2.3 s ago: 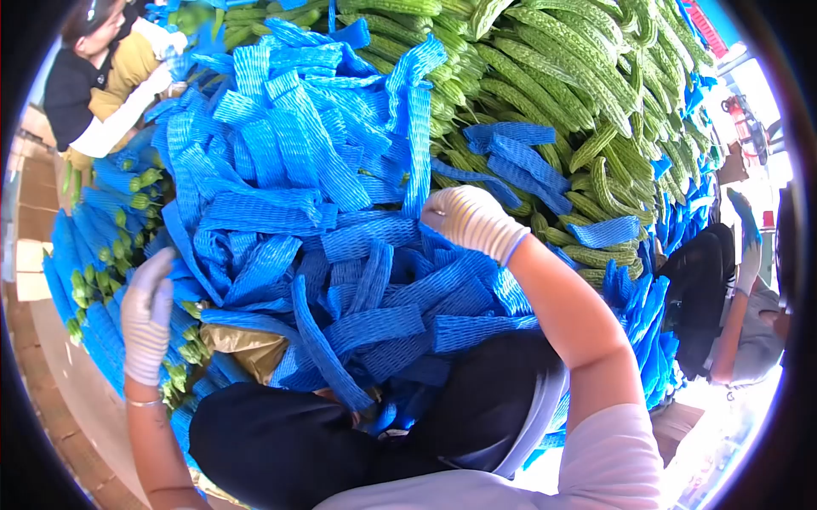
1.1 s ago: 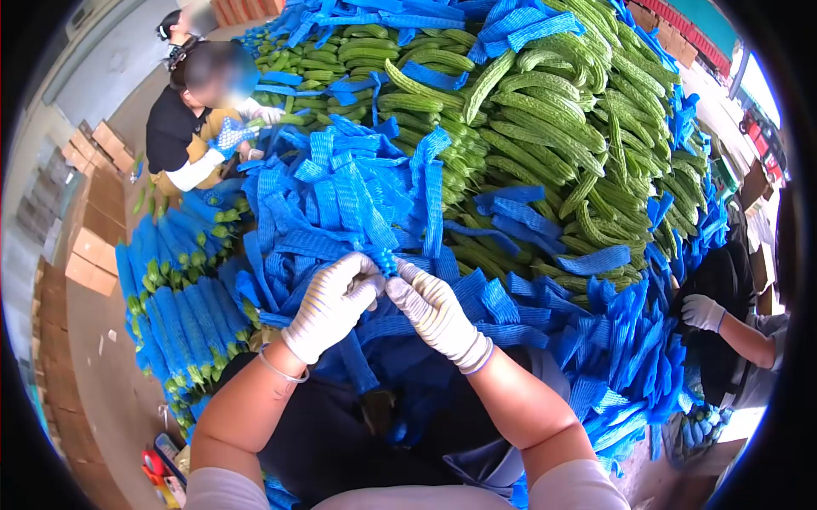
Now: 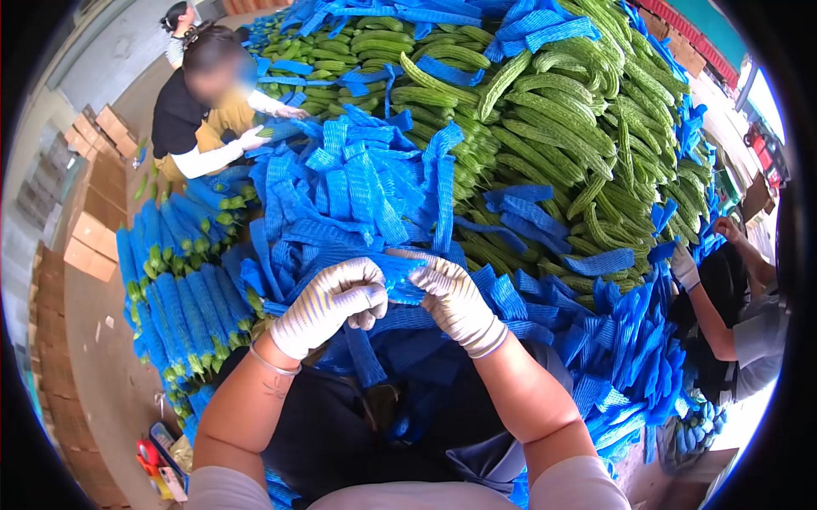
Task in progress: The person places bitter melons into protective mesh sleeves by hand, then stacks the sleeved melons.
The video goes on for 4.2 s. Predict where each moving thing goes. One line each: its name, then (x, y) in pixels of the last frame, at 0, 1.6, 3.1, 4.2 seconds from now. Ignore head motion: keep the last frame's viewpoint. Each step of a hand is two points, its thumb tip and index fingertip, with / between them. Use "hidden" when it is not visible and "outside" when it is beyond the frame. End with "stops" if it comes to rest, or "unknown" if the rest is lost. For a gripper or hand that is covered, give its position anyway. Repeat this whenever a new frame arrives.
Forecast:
blue foam mesh sleeve: (398, 278) (399, 236) (356, 265) (413, 257)
green bitter melon: hidden hidden (499, 210) (408, 260)
left hand: (381, 290)/(379, 299) (394, 242)/(408, 223) (414, 233)/(434, 213) (390, 305)/(393, 282)
right hand: (409, 273)/(393, 257) (382, 288)/(379, 274) (511, 242)/(508, 209) (474, 206)/(476, 209)

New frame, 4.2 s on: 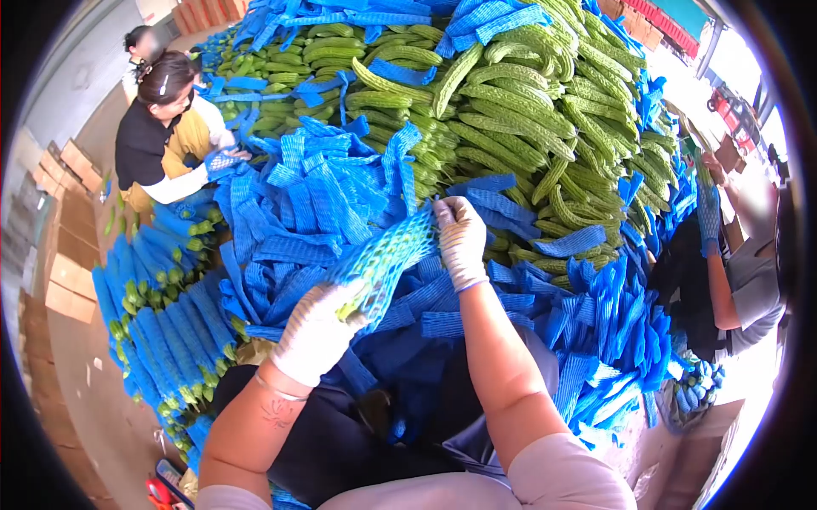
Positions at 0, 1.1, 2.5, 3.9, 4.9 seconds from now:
blue foam mesh sleeve: (383, 261) (143, 353) hidden hidden hidden
green bitter melon: (378, 266) (147, 361) hidden hidden hidden
blue foam mesh sleeve: hidden hidden (376, 289) (408, 271) (374, 224)
left hand: (365, 313)/(365, 290) (135, 351)/(123, 347) (359, 284)/(362, 281) (425, 304)/(425, 281) (318, 249)/(327, 235)
right hand: (437, 204)/(440, 208) (378, 276)/(379, 242) (408, 278)/(380, 257) (393, 265)/(396, 252) (377, 317)/(384, 306)

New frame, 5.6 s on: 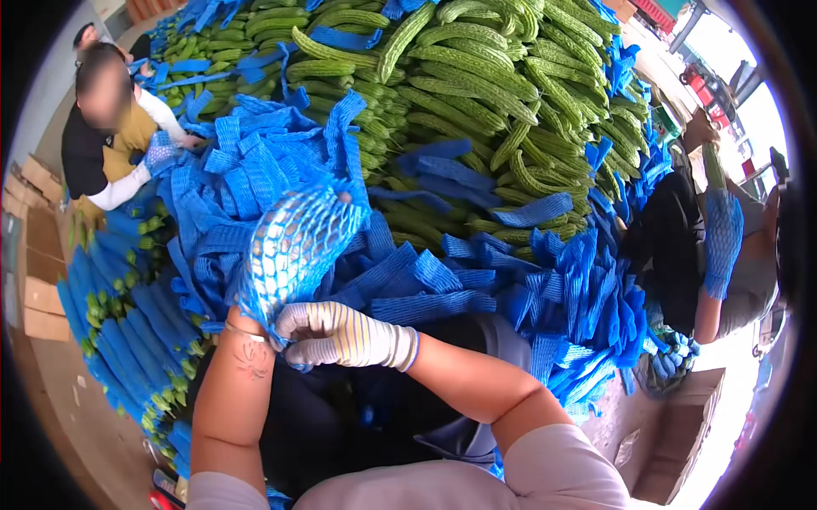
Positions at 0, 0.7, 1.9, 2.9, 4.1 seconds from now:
blue foam mesh sleeve: (296, 249) (262, 272) (288, 310) (359, 227) (303, 280)
curved green bitter melon: hidden (426, 226) (397, 143) (348, 228) (295, 278)
left hand: (328, 266)/(342, 228) (292, 239)/(294, 211) (307, 255)/(310, 221) (278, 300)/(295, 261) (248, 231)/(253, 228)
right hand: (292, 361)/(283, 351) (436, 229)/(439, 226) (353, 226)/(348, 207) (440, 174)/(444, 164) (303, 323)/(290, 274)

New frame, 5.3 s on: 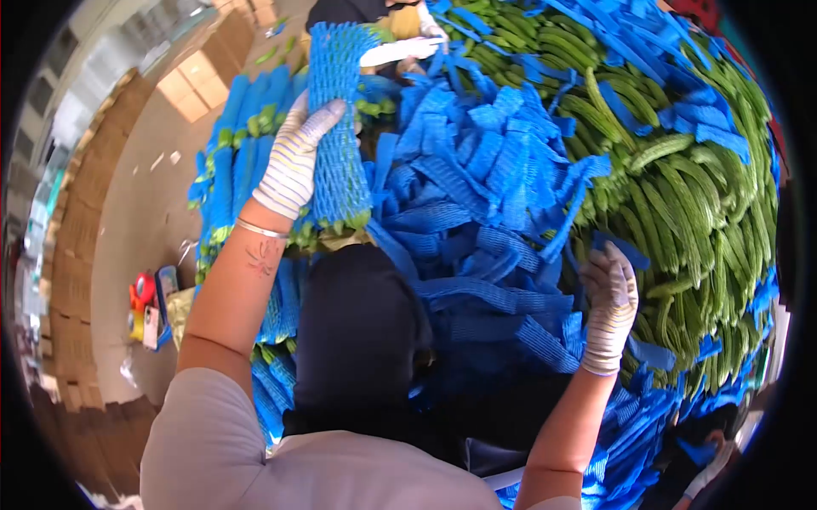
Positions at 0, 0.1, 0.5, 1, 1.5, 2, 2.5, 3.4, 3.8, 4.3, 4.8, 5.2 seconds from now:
blue foam mesh sleeve: (338, 127) (266, 159) (195, 213) (195, 189) (203, 200) hidden hidden hidden hidden hidden hidden hidden
curved green bitter melon: (340, 135) (268, 166) (197, 218) (196, 193) (203, 202) hidden hidden hidden hidden hidden hidden hidden
blue foam mesh sleeve: hidden hidden hidden hidden hidden hidden hidden (569, 280) (567, 275) (571, 249) (575, 258) (565, 253)
left hand: (337, 113)/(341, 103) (259, 153)/(261, 146) (195, 211)/(182, 196) (197, 204)/(183, 189) (207, 202)/(204, 201) (284, 321)/(275, 299) (364, 269)/(368, 261) (574, 280)/(573, 254) (567, 287)/(565, 265) (559, 235)/(557, 234) (554, 286)/(565, 265) (520, 229)/(536, 220)
right hand: (617, 263)/(604, 246) (604, 260)/(594, 245) (552, 251)/(551, 239) (542, 260)/(541, 255) (521, 250)/(519, 246) (524, 258)/(523, 245) (507, 235)/(516, 217) (591, 268)/(591, 234) (571, 272)/(583, 245) (583, 258)/(586, 241) (574, 259)/(575, 255) (527, 269)/(532, 260)

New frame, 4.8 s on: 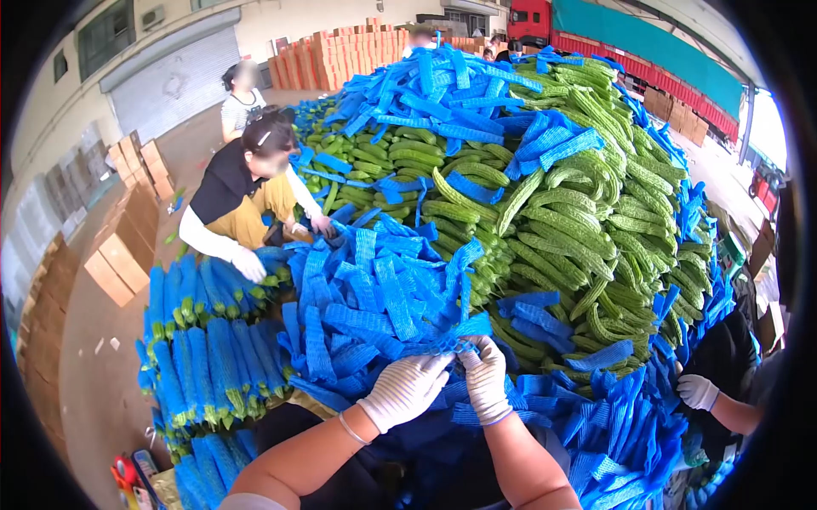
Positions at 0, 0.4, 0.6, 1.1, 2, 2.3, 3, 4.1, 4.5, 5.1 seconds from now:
blue foam mesh sleeve: (453, 349) (446, 349) (418, 358) (402, 351) (383, 349) (386, 358) (413, 377) (215, 321) (167, 439) (180, 485)
long pale green bitter melon: (518, 200) (518, 200) (518, 200) (518, 200) (521, 187) (456, 276) (417, 375) (220, 339) (168, 442) (178, 484)
left hand: (443, 378)/(447, 358) (403, 348)/(415, 335) (415, 375)/(419, 358) (418, 345)/(427, 327) (424, 333)/(419, 308) (436, 345)/(422, 301) (432, 378)/(440, 357) (216, 319)/(226, 314) (186, 453)/(168, 451) (203, 475)/(179, 461)
right hand: (455, 350)/(455, 345) (417, 376)/(418, 368) (404, 398)/(401, 392) (384, 418)/(374, 410) (502, 196)/(502, 207) (435, 310)/(430, 307) (460, 331)/(464, 343) (446, 360)/(443, 345) (430, 382)/(428, 369) (421, 390)/(421, 380)

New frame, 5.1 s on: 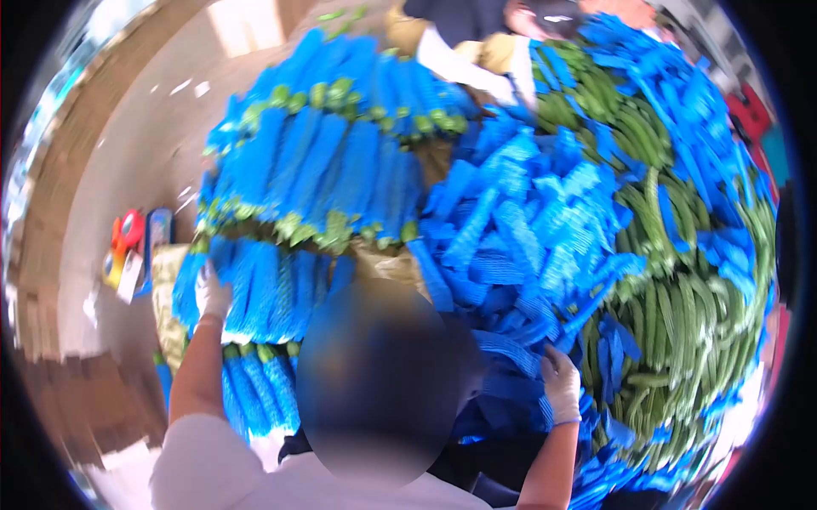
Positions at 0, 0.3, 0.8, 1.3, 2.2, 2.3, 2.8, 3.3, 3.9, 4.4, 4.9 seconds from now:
blue foam mesh sleeve: hidden hidden hidden (640, 365) (610, 369) (612, 366) (628, 335) (633, 345) (598, 363) (603, 342) (565, 310)
left hand: (227, 284)/(208, 256) (375, 238)/(379, 216) (518, 261)/(516, 252) (627, 374)/(648, 344) (616, 365)/(633, 344) (616, 362)/(633, 340) (621, 384)/(637, 368) (591, 378)/(600, 357) (577, 369)/(590, 355) (597, 346)/(608, 339) (609, 293)/(611, 281)
right hand: (545, 360)/(548, 349) (537, 364)/(541, 349) (555, 363)/(564, 341) (648, 392)/(652, 350) (621, 370)/(617, 343) (623, 367)/(619, 341) (598, 366)/(605, 356) (605, 366)/(612, 362) (583, 393)/(586, 380) (577, 404)/(578, 392) (637, 356)/(640, 345)

